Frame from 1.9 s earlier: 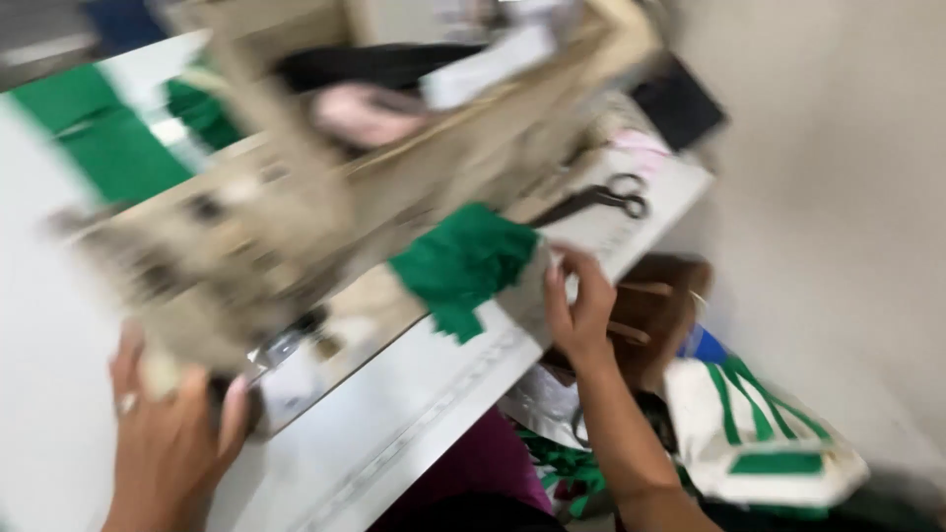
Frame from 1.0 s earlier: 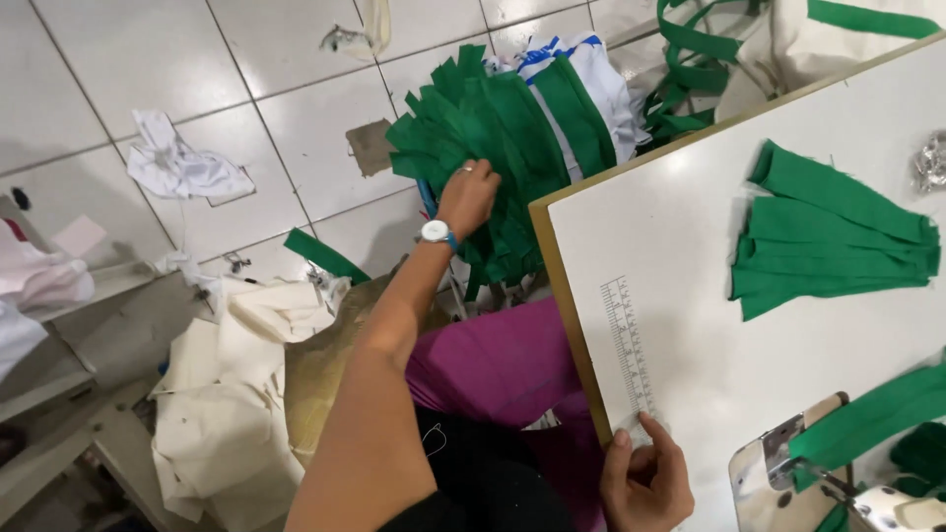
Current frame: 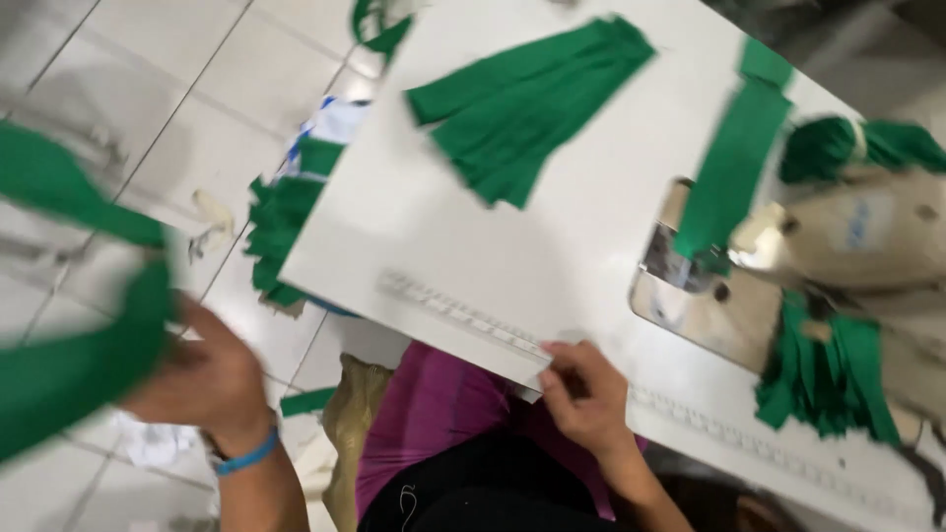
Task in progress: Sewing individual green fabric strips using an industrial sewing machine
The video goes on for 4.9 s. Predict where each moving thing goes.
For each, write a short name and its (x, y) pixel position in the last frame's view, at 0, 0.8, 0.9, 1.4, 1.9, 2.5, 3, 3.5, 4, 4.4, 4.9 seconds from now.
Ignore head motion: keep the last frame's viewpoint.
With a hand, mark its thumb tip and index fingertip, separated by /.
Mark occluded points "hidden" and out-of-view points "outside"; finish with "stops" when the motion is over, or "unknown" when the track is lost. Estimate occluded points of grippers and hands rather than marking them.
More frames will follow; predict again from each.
green fabric strip with zipper: (133, 318) (664, 368) (664, 363) (656, 369) (670, 366) (711, 384) (703, 374) (673, 364) (680, 369) (700, 366) (700, 371)
plain green fabric strip: hidden hidden hidden hidden hidden (890, 389) (664, 412) (598, 336) (650, 335) (665, 336) (643, 342)
left hand: (197, 295)/(181, 282) (654, 372)/(667, 371) (654, 363)/(666, 363) (657, 372)/(665, 371) (664, 366)/(674, 364) (699, 364)/(700, 366) (669, 421)/(650, 412) (626, 327)/(650, 310) (670, 307)/(685, 295) (688, 321)/(704, 309) (676, 319)/(703, 293)
right hand: (553, 366)/(555, 346) (705, 325)/(710, 288) (699, 316)/(702, 281) (687, 316)/(684, 290) (713, 315)/(729, 296) (901, 390)/(903, 392) (716, 425)/(724, 392) (700, 321)/(712, 296) (676, 328)/(700, 290) (702, 307)/(734, 284) (700, 296)/(734, 269)

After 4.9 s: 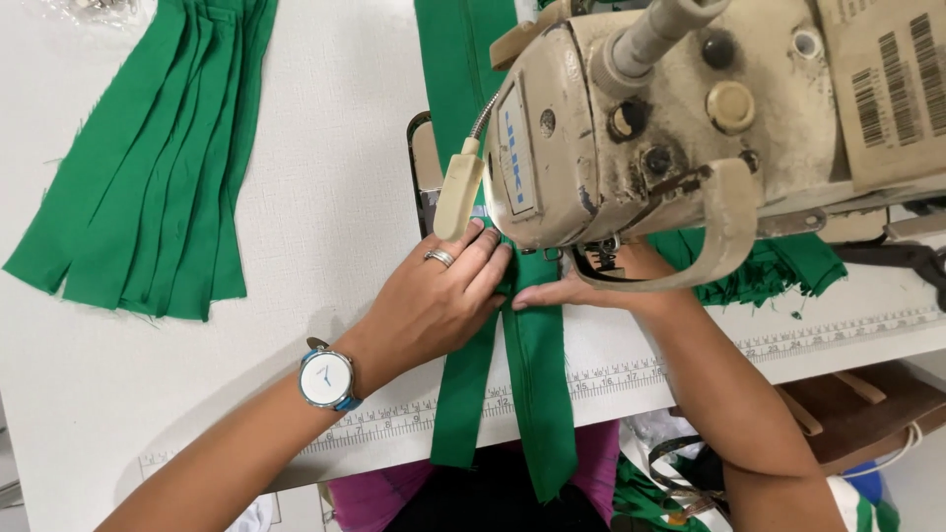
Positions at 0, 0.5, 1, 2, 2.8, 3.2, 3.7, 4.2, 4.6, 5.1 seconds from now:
green fabric strip with zipper: (538, 359) (535, 354) (525, 358) (516, 354) (519, 354) (523, 351) (526, 350) (543, 346) (546, 347) (549, 323)
plain green fabric strip: (470, 352) (465, 354) (462, 356) (455, 355) (458, 353) (460, 343) (459, 341) (475, 340) (493, 333) (496, 319)
left hand: (504, 293)/(512, 250) (497, 294)/(507, 249) (494, 294)/(506, 251) (490, 292)/(499, 248) (489, 294)/(503, 249) (490, 282)/(493, 258) (491, 290)/(498, 260) (486, 345)/(499, 311) (527, 342)/(522, 322) (528, 320)/(518, 300)
right hand: (506, 258)/(536, 193) (502, 265)/(529, 193) (497, 280)/(524, 197) (501, 286)/(533, 194) (509, 290)/(548, 200) (840, 230)/(865, 223) (862, 233)/(849, 224) (516, 405)/(514, 362) (520, 415)/(521, 377) (523, 391)/(522, 352)

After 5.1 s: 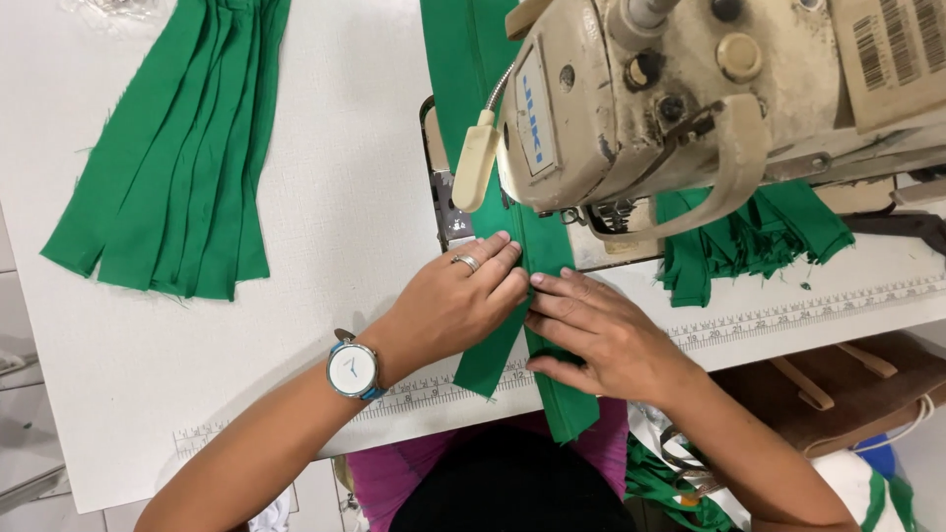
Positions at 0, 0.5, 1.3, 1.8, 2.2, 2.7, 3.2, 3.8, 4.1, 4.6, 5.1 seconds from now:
green fabric strip with zipper: (551, 296) (547, 267) (554, 252) (550, 243) (545, 208) (548, 214) (544, 218) (544, 222) (544, 223) (528, 170) (512, 107)
plain green fabric strip: (500, 293) (494, 264) (501, 250) (500, 237) (495, 202) (497, 214) (495, 222) (494, 227) (495, 226) (489, 174) (475, 112)
left hand: (531, 293)/(521, 274) (524, 284)/(521, 248) (536, 330)/(539, 309) (532, 308)/(533, 282) (524, 275)/(520, 253) (524, 319)/(529, 299) (526, 310)/(526, 302) (531, 312)/(522, 311) (530, 318)/(522, 313) (516, 333)/(523, 308) (503, 313)/(518, 262)
right hand: (527, 363)/(526, 325) (525, 325)/(522, 287) (548, 386)/(553, 376) (541, 363)/(540, 348) (534, 333)/(539, 314) (541, 352)/(536, 334) (545, 348)/(534, 331) (545, 348)/(534, 330) (546, 348)/(534, 331) (546, 336)/(530, 320) (537, 296)/(520, 278)

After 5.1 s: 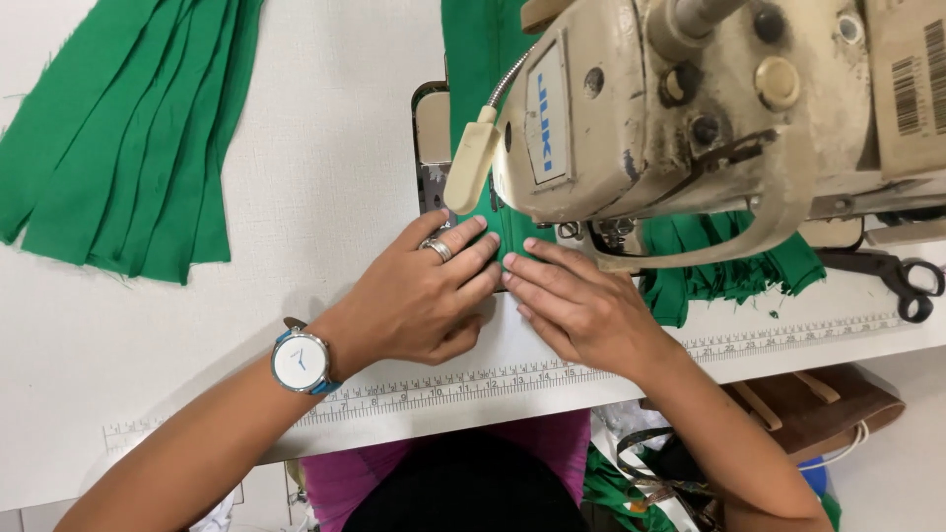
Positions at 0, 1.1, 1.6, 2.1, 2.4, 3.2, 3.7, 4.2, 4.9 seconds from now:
green fabric strip with zipper: (510, 103) (500, 34) stops
plain green fabric strip: (470, 103) (461, 36) stops
green fabric strip with zipper: hidden hidden hidden hidden (150, 328) outside (515, 460) (489, 418) (488, 361)
left hand: (482, 318)/(502, 266) (410, 201)/(408, 148) outside (160, 325)/(157, 327) (160, 312)/(150, 334) outside (407, 492)/(410, 458) (413, 515)/(435, 476) (519, 337)/(529, 300)
right hand: (519, 304)/(503, 283) (536, 243)/(531, 206) (539, 228)/(536, 203) (526, 217)/(548, 195) (518, 216)/(549, 204) (439, 485)/(379, 422) (566, 356)/(557, 297) (585, 328)/(574, 313) (519, 258)/(549, 210)

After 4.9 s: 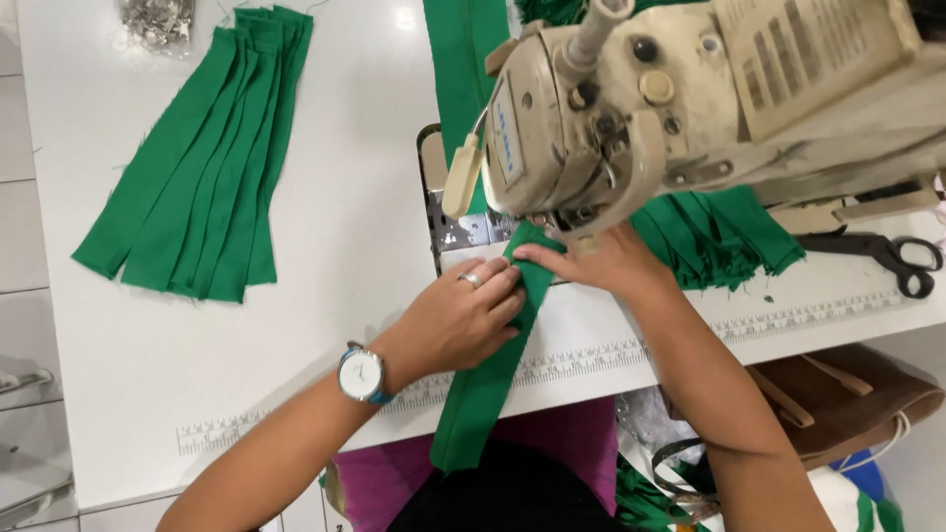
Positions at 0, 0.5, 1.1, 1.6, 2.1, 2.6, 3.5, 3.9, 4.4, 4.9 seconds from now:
green fabric strip with zipper: (494, 347) (496, 341) (500, 339) (519, 347) (522, 382) (522, 382) (511, 356) (520, 329) (522, 311) (528, 316)
plain green fabric strip: hidden hidden hidden (733, 212) (555, 488) (531, 387) (414, 355) (454, 356) (459, 332) (458, 342)
left hand: (521, 327)/(526, 294) (522, 324)/(524, 287) (524, 321)/(518, 277) (527, 322)/(526, 306) (562, 473)/(534, 454) (483, 392)/(475, 404) (447, 334)/(450, 320) (487, 294)/(483, 254) (493, 260)/(495, 236) (499, 268)/(500, 239)
right hand: (512, 257)/(536, 216) (516, 248)/(553, 192) (560, 229)/(590, 234) (733, 232)/(747, 231) (597, 464)/(576, 442) (592, 380)/(575, 347) (535, 274)/(525, 250) (500, 276)/(507, 223) (506, 273)/(516, 215) (506, 275)/(519, 207)

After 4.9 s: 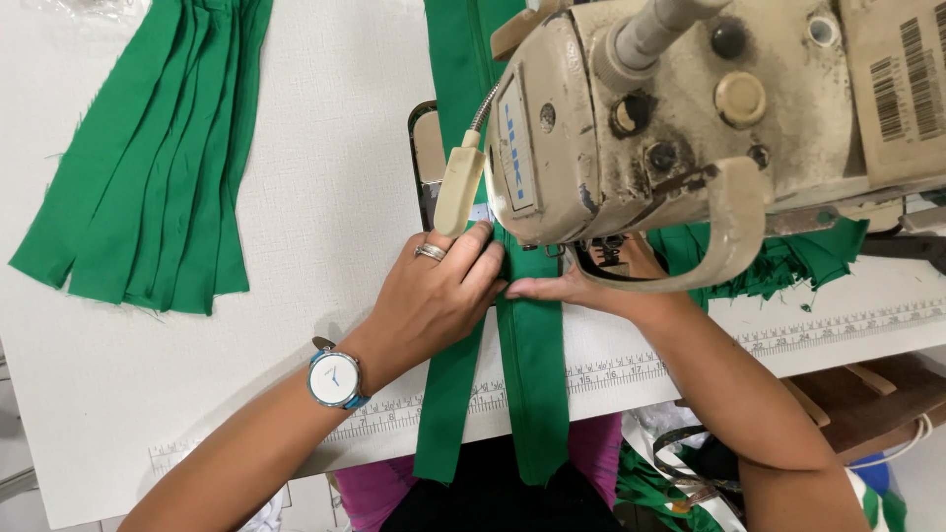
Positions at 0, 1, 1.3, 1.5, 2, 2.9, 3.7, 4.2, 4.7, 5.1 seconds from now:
green fabric strip with zipper: (534, 352) (528, 349) (530, 347) (531, 347) (534, 346) (540, 356) (507, 422) (550, 379) (554, 337) (553, 314)
plain green fabric strip: (454, 358) (453, 358) (453, 358) (453, 356) (455, 357) (464, 347) (486, 346) (493, 335) (502, 315) (501, 297)
left hand: (502, 273)/(504, 241) (501, 281)/(500, 243) (498, 283)/(500, 247) (499, 282)/(502, 246) (502, 282)/(502, 245) (501, 288)/(500, 243) (470, 300)/(498, 288) (500, 294)/(509, 284) (501, 288)/(518, 266) (501, 278)/(516, 257)
right hand: (510, 282)/(527, 204) (512, 291)/(534, 197) (512, 291)/(537, 193) (511, 288)/(537, 189) (510, 289)/(543, 180) (871, 235)/(857, 215) (492, 395)/(473, 388) (515, 396)/(516, 363) (522, 374)/(525, 342) (519, 352)/(517, 318)

